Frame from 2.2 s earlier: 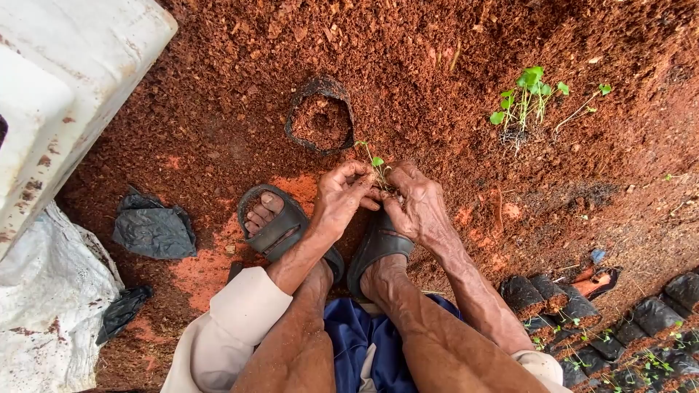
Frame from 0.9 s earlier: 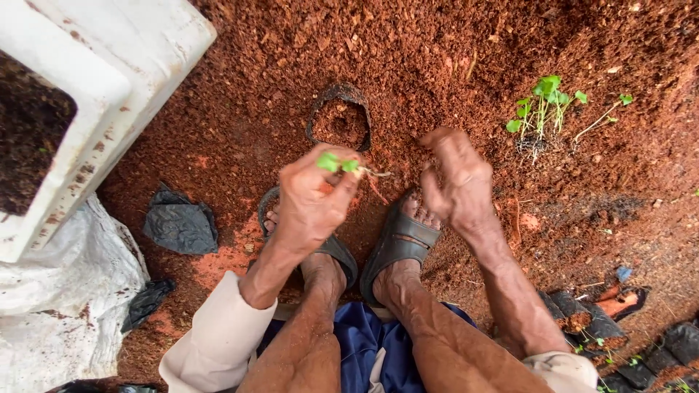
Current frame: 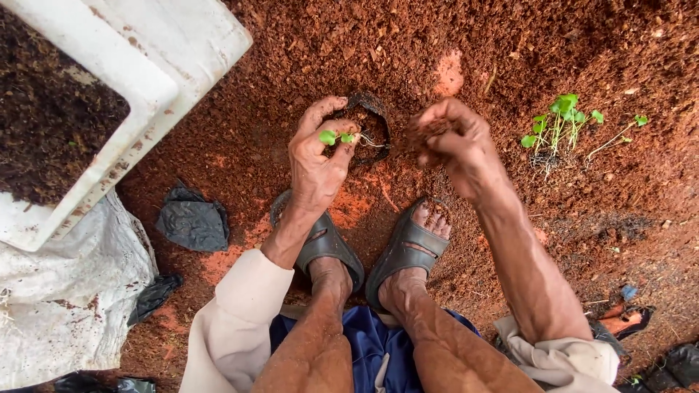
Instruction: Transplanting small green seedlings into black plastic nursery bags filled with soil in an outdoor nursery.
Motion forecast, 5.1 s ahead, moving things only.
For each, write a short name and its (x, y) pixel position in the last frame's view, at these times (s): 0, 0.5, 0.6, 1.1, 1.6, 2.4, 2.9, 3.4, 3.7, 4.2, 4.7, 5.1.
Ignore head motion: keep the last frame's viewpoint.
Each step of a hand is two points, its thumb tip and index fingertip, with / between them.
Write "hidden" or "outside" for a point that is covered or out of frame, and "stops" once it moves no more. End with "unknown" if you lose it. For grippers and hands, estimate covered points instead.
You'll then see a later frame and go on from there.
small green seedling: (343, 139) (343, 139) (343, 136) (335, 140) (339, 141) (348, 165) stops
left hand: (355, 134)/(356, 134) (348, 142)/(355, 138) (344, 143)/(353, 138) (342, 150)/(352, 130) (343, 145)/(355, 135) (328, 165)/(321, 138) (337, 145)/(337, 99) (344, 149)/(341, 104) (346, 154)/(358, 116) (344, 159)/(357, 124) (331, 145)/(323, 105) (353, 145)/(341, 100)
right hand: (432, 141)/(424, 118) (391, 176)/(372, 142) (396, 176)/(371, 144) (398, 72)/(381, 47) (414, 168)/(392, 129) (391, 170)/(371, 139) (437, 149)/(425, 99) (458, 157)/(443, 137) (450, 153)/(444, 129) (410, 156)/(375, 126) (424, 130)/(403, 97) (421, 165)/(412, 146)

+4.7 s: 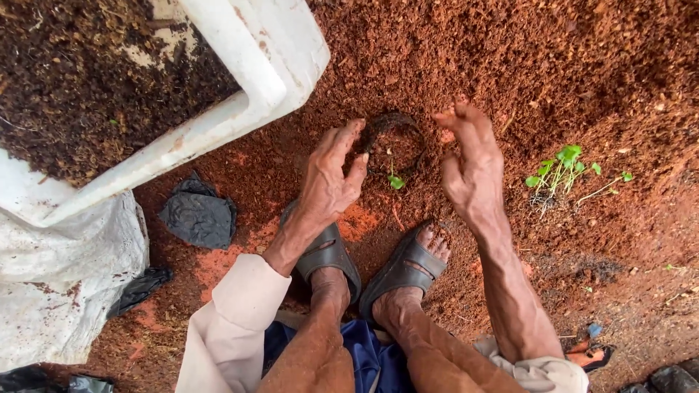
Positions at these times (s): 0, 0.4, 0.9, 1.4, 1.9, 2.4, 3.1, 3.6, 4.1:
small green seedling: (395, 180) (395, 180) (395, 180) (395, 180) (557, 227) (568, 351) (576, 370) (585, 368) (582, 373)
soil-filled black nursery bag: (393, 144) (393, 144) (393, 144) (384, 143) (472, 199) (529, 303) (566, 340) (570, 346) (571, 355)
left hand: (360, 156)/(360, 118) (380, 159)/(376, 115) (384, 144)/(374, 105) (369, 165)/(351, 124) (340, 190)/(338, 163) (318, 140)/(327, 120) (226, 96)/(238, 80) (221, 112)/(230, 89) (271, 160)/(272, 137)
right hand: (452, 156)/(437, 122) (433, 186)/(427, 167) (406, 216)/(403, 161) (402, 160)/(411, 124) (487, 218)/(477, 196) (521, 318)/(517, 302) (551, 339)/(547, 324) (562, 354)/(554, 339) (552, 332)/(557, 327)

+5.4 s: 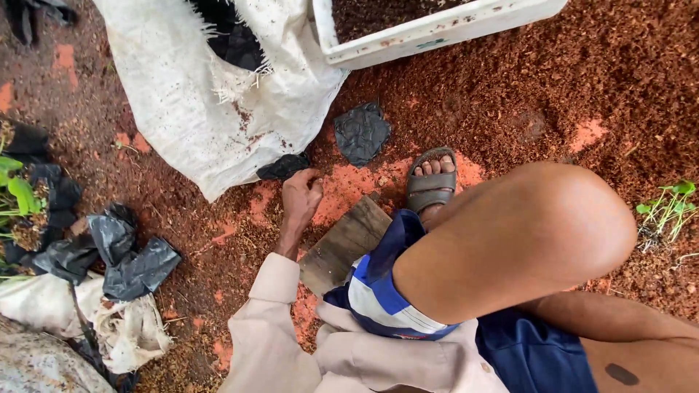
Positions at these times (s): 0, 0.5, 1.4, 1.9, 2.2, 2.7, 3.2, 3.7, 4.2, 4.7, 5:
empty black plastic bag: (362, 133) (348, 126) (386, 92) outside outside outside outside outside outside outside outside
left hand: (322, 181)/(323, 176) (342, 146)/(342, 145) (382, 125)/(394, 108) outside outside outside outside outside outside outside outside

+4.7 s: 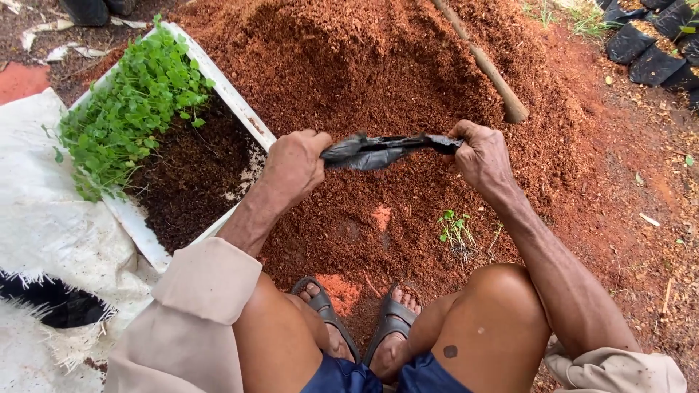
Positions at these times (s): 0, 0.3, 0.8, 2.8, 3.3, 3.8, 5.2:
empty black plastic bag: (382, 151) (387, 142) (381, 184) hidden hidden hidden hidden
empty black plastic bag: (169, 353) (169, 353) (169, 353) (169, 353) (169, 353) (173, 345) (429, 155)
left hand: (324, 155)/(329, 150) (349, 146)/(360, 140) (360, 189)/(371, 191) outside (243, 340)/(237, 333) (245, 335)/(245, 337) (382, 111)/(372, 93)
right hand: (463, 144)/(442, 145) (451, 138)/(430, 136) (404, 147)/(389, 149) unknown

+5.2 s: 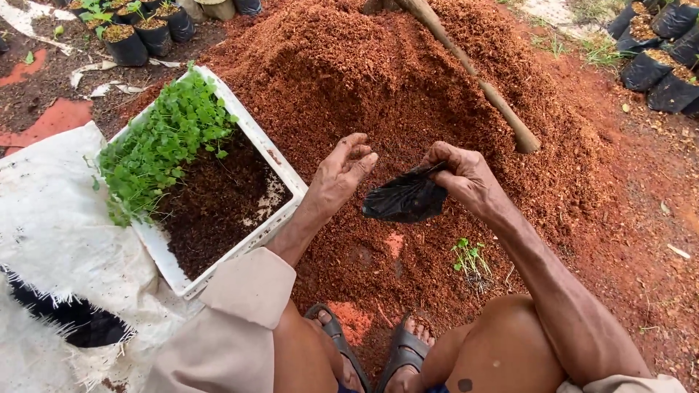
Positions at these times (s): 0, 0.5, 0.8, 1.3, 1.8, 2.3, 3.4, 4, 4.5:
empty black plastic bag: (405, 196) (400, 200) (391, 184) (416, 168) (414, 174) (413, 171) (412, 160) (379, 156) (386, 166)
left hand: (374, 156)/(368, 141) (378, 179)/(385, 178) (372, 167)/(378, 170) (379, 172)/(386, 167) (393, 189)/(399, 189) (385, 183)/(387, 187) (385, 186)/(390, 193) (386, 174)/(388, 177) (388, 183)/(388, 178)
right hand: (431, 176)/(424, 173) (433, 177)/(419, 174) (425, 172)/(420, 174) (434, 150)/(429, 149) (424, 159)/(424, 153) (418, 153)/(425, 155) (450, 151)/(446, 153) (395, 184)/(390, 174) (407, 176)/(402, 186)

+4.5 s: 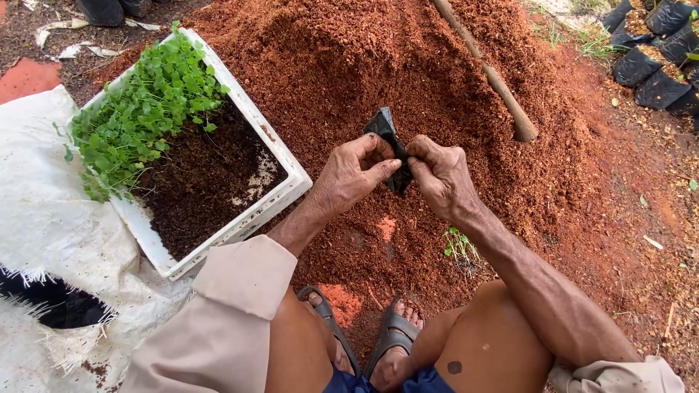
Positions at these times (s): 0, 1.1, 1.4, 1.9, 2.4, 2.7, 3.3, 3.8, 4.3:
empty black plastic bag: (389, 147) (374, 136) (369, 140) (372, 151) (371, 147) (368, 152) (376, 155) (363, 141) (357, 142)
left hand: (393, 166)/(392, 160) (385, 154)/(385, 165) (375, 154)/(382, 170) (376, 163)/(384, 170) (380, 166)/(382, 175) (374, 167)/(376, 178) (375, 162)/(381, 170) (366, 148)/(372, 158) (369, 151)/(372, 163)
right hand: (411, 159)/(406, 169) (394, 170)/(383, 159) (393, 170)/(386, 158) (398, 167)/(395, 166) (394, 172)/(392, 169) (405, 163)/(400, 168) (403, 175)/(394, 174) (391, 173)/(393, 173) (393, 166)/(391, 169)

